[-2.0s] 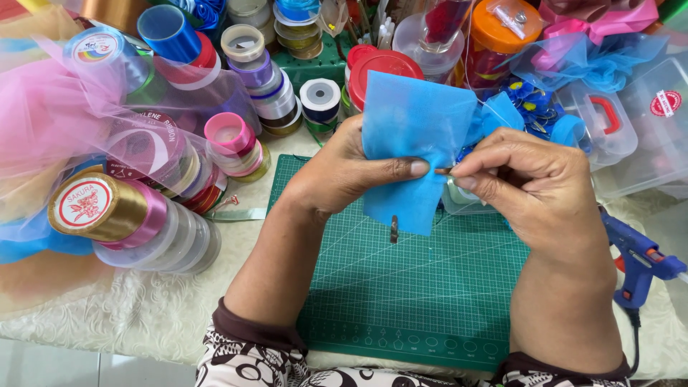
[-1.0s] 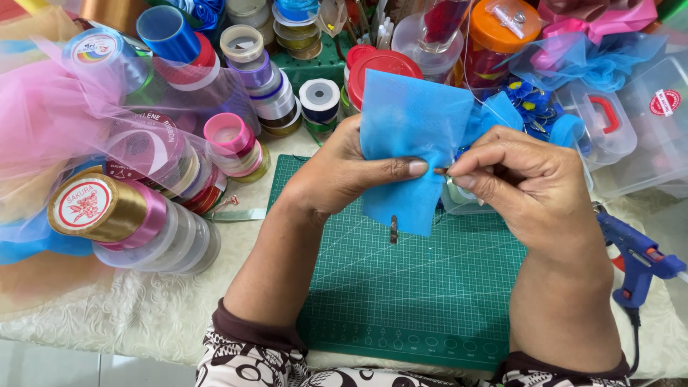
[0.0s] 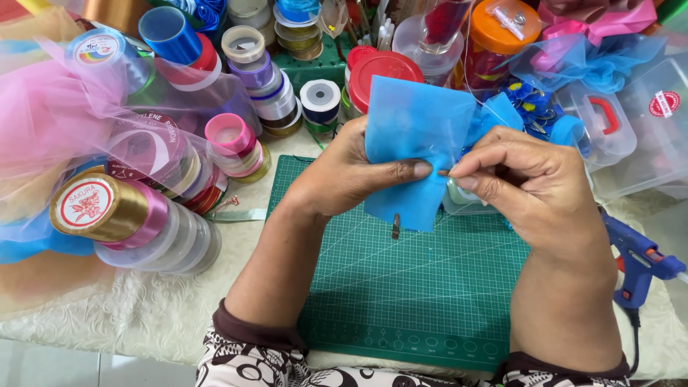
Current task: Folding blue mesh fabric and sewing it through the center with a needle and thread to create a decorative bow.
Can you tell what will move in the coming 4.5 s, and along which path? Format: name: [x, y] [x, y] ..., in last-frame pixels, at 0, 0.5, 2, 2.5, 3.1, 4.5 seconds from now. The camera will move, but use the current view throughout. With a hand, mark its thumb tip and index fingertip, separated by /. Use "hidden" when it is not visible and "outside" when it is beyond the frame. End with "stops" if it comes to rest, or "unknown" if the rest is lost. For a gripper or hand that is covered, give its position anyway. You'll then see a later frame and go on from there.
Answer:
folded blue mesh fabric: [417, 152] [417, 153] [417, 136] [423, 132] [422, 126] [425, 149]
small metal hair clip: [445, 173] [446, 174] [440, 163] [438, 152] [443, 149] [452, 170]
small metal hair clip: [396, 227] [398, 232] [379, 215] [381, 209] [386, 207] [397, 232]
left hand: [425, 173]/[430, 151] [425, 172]/[430, 146] [418, 159]/[421, 124] [413, 149]/[405, 138] [417, 136]/[410, 135] [421, 166]/[431, 130]
right hand: [459, 175]/[456, 174] [457, 181]/[458, 176] [442, 168]/[456, 163] [438, 157]/[451, 152] [439, 154]/[460, 148] [449, 178]/[471, 169]

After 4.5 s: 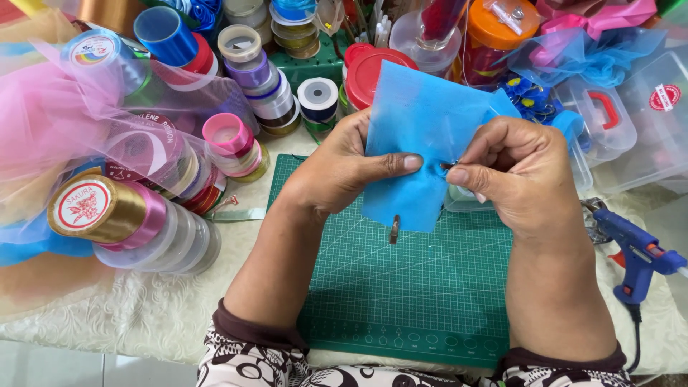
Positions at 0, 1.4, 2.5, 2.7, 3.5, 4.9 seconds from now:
folded blue mesh fabric: [421, 145] [420, 146] [406, 135] [404, 133] [397, 130] [427, 128]
small metal hair clip: [449, 167] [452, 179] [444, 169] [435, 165] [446, 154] hidden
small metal hair clip: [394, 229] [388, 234] [382, 224] [381, 224] [378, 219] [392, 205]
left hand: [417, 162]/[427, 126] [412, 170]/[421, 132] [399, 157]/[402, 116] [396, 155]/[404, 114] [391, 150]/[400, 110] [424, 146]/[421, 119]
right hand: [447, 174]/[469, 165] [486, 142]/[459, 149] [481, 164]/[450, 157] [467, 168]/[449, 161] [459, 153]/[459, 149] [434, 154]/[448, 136]

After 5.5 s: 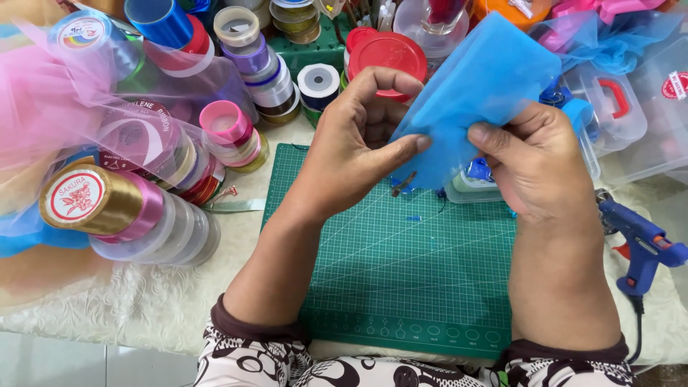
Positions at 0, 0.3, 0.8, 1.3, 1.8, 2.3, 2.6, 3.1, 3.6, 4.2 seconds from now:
small metal hair clip: [403, 184] [402, 180] [400, 183] [399, 182] [401, 185] [402, 190] [407, 205] [400, 194] stops
left hand: [431, 139]/[416, 96] [421, 121]/[403, 116] [426, 126]/[426, 110] [415, 104]/[414, 131] [421, 108]/[410, 126] [422, 118]/[405, 132] [425, 119]/[406, 131] [423, 115]/[402, 124] [422, 117]/[419, 124] [419, 119]/[413, 132]

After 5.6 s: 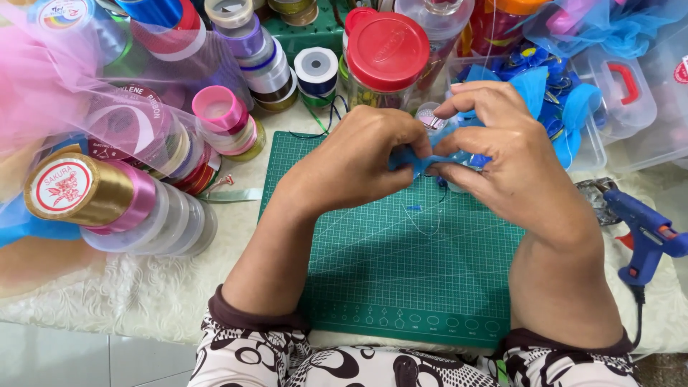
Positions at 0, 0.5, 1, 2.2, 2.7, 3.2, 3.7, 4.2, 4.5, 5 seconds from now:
folded blue mesh fabric: [428, 156] [435, 152] [436, 155] [454, 149] [451, 158] [444, 164] [451, 100] [440, 88] [442, 91] [448, 90]
small metal hair clip: hidden hidden hidden hidden hidden [382, 209] [406, 186] [405, 179] [413, 190] [418, 188]
left hand: [402, 169]/[420, 158] [411, 160]/[433, 129] [414, 161]/[436, 131] [430, 151]/[447, 108] [433, 164]/[434, 132] [441, 176]/[395, 171] [427, 112]/[417, 133] [413, 96]/[384, 126] [414, 100]/[411, 122] [418, 101]/[420, 121]
right hand: [429, 167]/[436, 156] [431, 167]/[433, 157] [434, 159]/[436, 153] [446, 157]/[456, 95] [447, 152]/[452, 108] [443, 161]/[443, 123] [513, 85]/[532, 75] [477, 110]/[480, 108] [486, 101]/[484, 104] [488, 101]/[485, 105]

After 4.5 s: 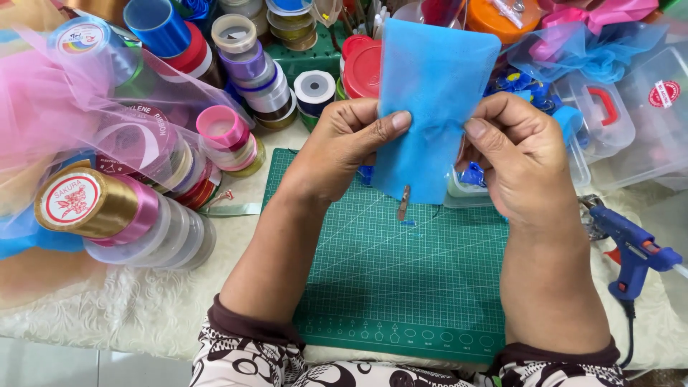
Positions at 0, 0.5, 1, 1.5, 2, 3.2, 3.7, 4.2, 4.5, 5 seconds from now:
folded blue mesh fabric: [430, 111] [436, 111] [436, 97] [422, 116] [425, 123] [406, 101] [407, 101] [417, 101] [428, 107] [429, 109]
small metal hair clip: [404, 202] [410, 201] [406, 181] [412, 204] [416, 204] [382, 188] [381, 187] [383, 182] [388, 187] [389, 187]
needle with white thread: [466, 137] [469, 138] [480, 101] [449, 129] [451, 129] hidden hidden [563, 180] [445, 137] [443, 139]
left hand: [404, 119]/[402, 139] [408, 120]/[411, 138] [411, 109]/[411, 128] [422, 120]/[433, 122] [425, 127]/[438, 131] [381, 108]/[391, 117] [382, 109]/[389, 121] [398, 113]/[395, 129] [411, 121]/[398, 145] [414, 122]/[394, 148]
right hand: [471, 120]/[469, 123] [473, 120]/[470, 124] [487, 101]/[488, 93] [447, 128]/[457, 121] [457, 128]/[459, 127] unknown

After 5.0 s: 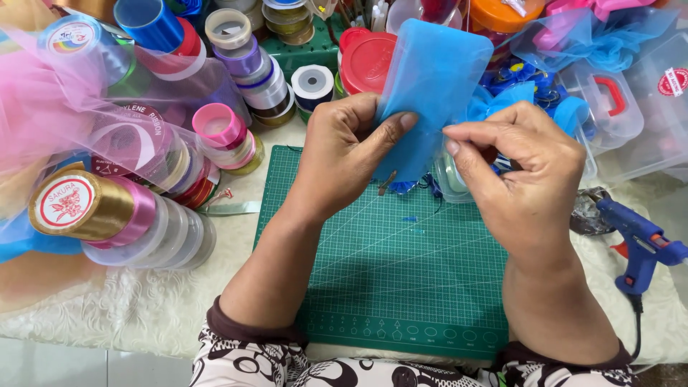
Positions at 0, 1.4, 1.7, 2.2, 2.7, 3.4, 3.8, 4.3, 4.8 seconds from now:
folded blue mesh fabric: [427, 101] [433, 108] [436, 112] [441, 120] [437, 120] [447, 105] [455, 110] [460, 105] [460, 101]
small metal hair clip: [387, 183] [392, 197] [399, 199] [401, 203] [402, 203] hidden hidden hidden hidden
needle with white thread: [442, 132] [444, 138] [441, 143] [439, 145] [445, 146] hidden hidden hidden hidden
left hand: [412, 115]/[392, 142] [422, 122]/[409, 145] [427, 126]/[413, 147] [433, 129]/[428, 146] [428, 133]/[429, 147] [428, 126]/[402, 151] [428, 126]/[417, 141] [423, 122]/[424, 113] [426, 121]/[422, 117]
right hand: [453, 133]/[451, 127] [450, 138]/[453, 136] [445, 141]/[449, 138] [439, 144]/[452, 146] [444, 146]/[455, 145] [443, 135]/[479, 77] [441, 136]/[450, 116] [441, 122]/[451, 114] [438, 120]/[451, 130]

